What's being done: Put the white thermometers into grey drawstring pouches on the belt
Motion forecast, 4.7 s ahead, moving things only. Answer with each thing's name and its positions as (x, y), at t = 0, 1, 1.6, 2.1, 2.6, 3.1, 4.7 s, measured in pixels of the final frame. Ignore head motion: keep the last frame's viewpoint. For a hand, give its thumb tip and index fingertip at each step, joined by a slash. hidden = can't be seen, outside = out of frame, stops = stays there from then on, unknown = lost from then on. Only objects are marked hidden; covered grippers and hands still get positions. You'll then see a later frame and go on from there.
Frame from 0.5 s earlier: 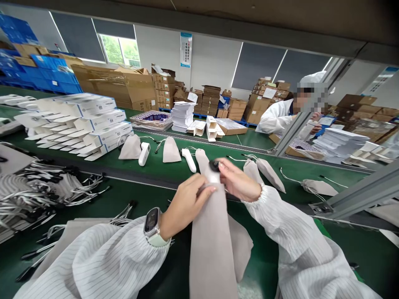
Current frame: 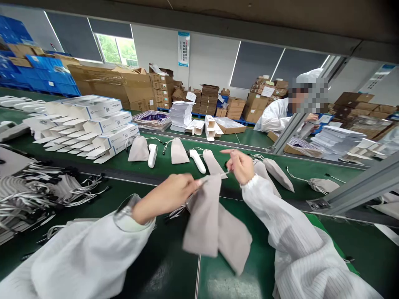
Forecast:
grey drawstring pouch: (204, 216) (281, 168) (281, 168) hidden hidden hidden hidden
white thermometer: hidden (248, 168) (246, 160) (274, 149) (321, 130) (218, 185) hidden
grey drawstring pouch: (234, 239) (219, 230) (219, 232) (217, 231) (218, 240) (198, 243) hidden
left hand: (207, 183)/(198, 196) (196, 196)/(200, 198) (189, 202)/(195, 204) (188, 201)/(194, 203) (201, 202)/(205, 203) (211, 186)/(208, 194) (195, 205)/(199, 211)
right hand: (232, 152)/(223, 160) (247, 173)/(249, 162) (245, 151)/(248, 142) unknown

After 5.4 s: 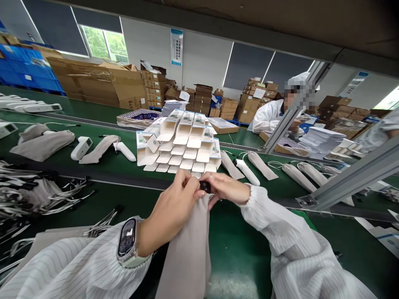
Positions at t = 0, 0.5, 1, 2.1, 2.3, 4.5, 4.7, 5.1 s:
grey drawstring pouch: (188, 249) (238, 224) hidden hidden hidden hidden hidden hidden
white thermometer: (247, 172) (247, 172) (247, 172) (245, 151) (216, 173) hidden hidden hidden
grey drawstring pouch: hidden hidden (233, 213) (214, 251) (205, 243) hidden hidden hidden
white thermometer: (125, 150) (125, 150) (125, 150) (125, 150) (125, 150) (211, 173) (213, 166) (227, 179)
left hand: (201, 189)/(198, 195) (206, 204)/(206, 228) (217, 227)/(223, 210) (209, 210)/(204, 220) (209, 203)/(202, 211) (194, 210)/(194, 212) (197, 210)/(197, 212) (198, 207)/(194, 214)
right hand: (209, 175)/(203, 183) (225, 165)/(213, 176) unknown

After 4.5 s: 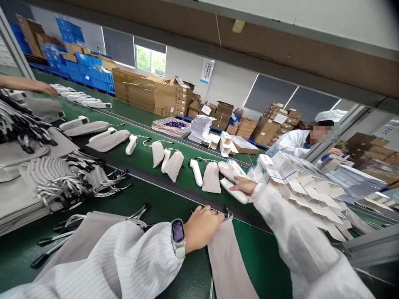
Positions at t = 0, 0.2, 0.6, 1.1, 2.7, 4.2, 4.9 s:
white thermometer: (236, 191) (249, 186) (264, 203) (257, 204) hidden hidden hidden
grey drawstring pouch: (229, 262) (228, 264) (232, 266) (242, 270) hidden hidden hidden
white thermometer: (196, 172) (196, 172) (196, 172) (196, 172) (244, 183) (244, 194) hidden
grey drawstring pouch: hidden hidden hidden hidden (216, 274) (234, 281) (211, 262)
left hand: (219, 225)/(218, 227) (223, 226)/(222, 227) (225, 223)/(220, 229) (241, 228)/(240, 237) (224, 248)/(238, 246) (243, 237)/(222, 236) (236, 203)/(232, 210)
right hand: (229, 187)/(229, 175) (253, 189)/(250, 171) (253, 198)/(262, 198) (268, 189)/(265, 181) (242, 188)/(244, 179) (245, 186)/(249, 171) (239, 190)/(235, 210)

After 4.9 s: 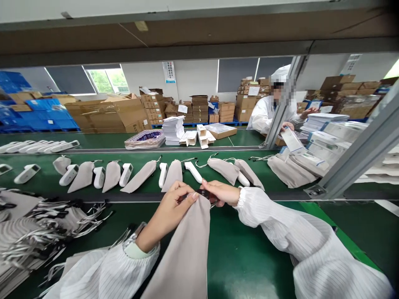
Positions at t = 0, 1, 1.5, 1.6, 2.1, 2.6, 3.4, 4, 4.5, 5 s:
grey drawstring pouch: (184, 253) (226, 234) (251, 142) (276, 139) hidden hidden hidden hidden hidden hidden
white thermometer: (243, 179) (243, 179) (258, 167) (260, 166) (267, 160) (212, 175) hidden hidden hidden hidden
grey drawstring pouch: hidden hidden hidden hidden (207, 250) (198, 259) (219, 241) (270, 156) (291, 165) (291, 165)
white thermometer: (193, 172) (193, 172) (193, 172) (193, 172) (193, 172) (193, 172) (193, 172) (193, 172) (247, 154) (250, 157)
white thermometer: (163, 174) (163, 174) (163, 174) (163, 174) (163, 174) (163, 174) (163, 174) (163, 174) (163, 174) (242, 164)
left hand: (197, 193)/(198, 200) (187, 208)/(180, 221) unknown
right hand: (201, 179)/(206, 198) (218, 171)/(214, 172) (256, 148)/(266, 132) (269, 148)/(281, 132) (267, 158)/(268, 154) (222, 159)/(226, 147) (209, 182)/(204, 183) (270, 154)/(271, 145) (253, 157)/(247, 152) (248, 169)/(255, 167)

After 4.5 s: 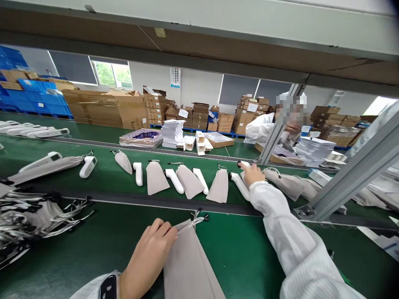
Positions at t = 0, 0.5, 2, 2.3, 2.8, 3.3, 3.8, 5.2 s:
white thermometer: (246, 168) (247, 172) hidden hidden hidden (255, 235) stops
white thermometer: (240, 185) (243, 177) (258, 248) stops
white thermometer: (201, 180) (201, 180) (232, 175) (243, 177) hidden hidden hidden hidden
grey drawstring pouch: (188, 264) (187, 270) (217, 232) (220, 243) (202, 244) (207, 246) (255, 182) hidden
grey drawstring pouch: hidden hidden hidden hidden hidden hidden (194, 274) (186, 291)
left hand: (177, 238)/(176, 244) (174, 248)/(170, 258) (210, 200)/(207, 210) (220, 214)/(214, 224) (210, 199)/(208, 208) (205, 201)/(206, 208) (181, 257)/(198, 245) (202, 222)/(199, 231)
right hand: (249, 171)/(244, 166) (244, 183)/(250, 182) (240, 168)/(242, 165) (258, 161)/(259, 158) (214, 197)/(208, 216) (209, 233)/(202, 201) (251, 178)/(248, 169) (203, 208)/(199, 227)

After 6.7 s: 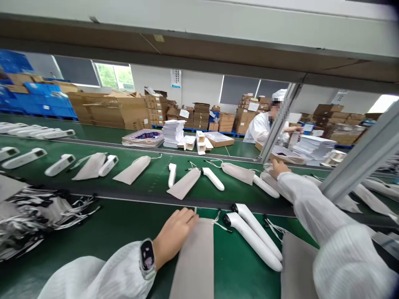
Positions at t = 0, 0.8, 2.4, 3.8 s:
white thermometer: (213, 179) (220, 191) hidden hidden
grey drawstring pouch: (195, 259) (206, 277) hidden hidden
grey drawstring pouch: hidden hidden (200, 272) outside
left hand: (192, 222)/(201, 218) (208, 226)/(203, 231) (189, 250)/(190, 255) (337, 274)/outside
right hand: (268, 166)/(270, 163) (223, 177)/(229, 164) unknown

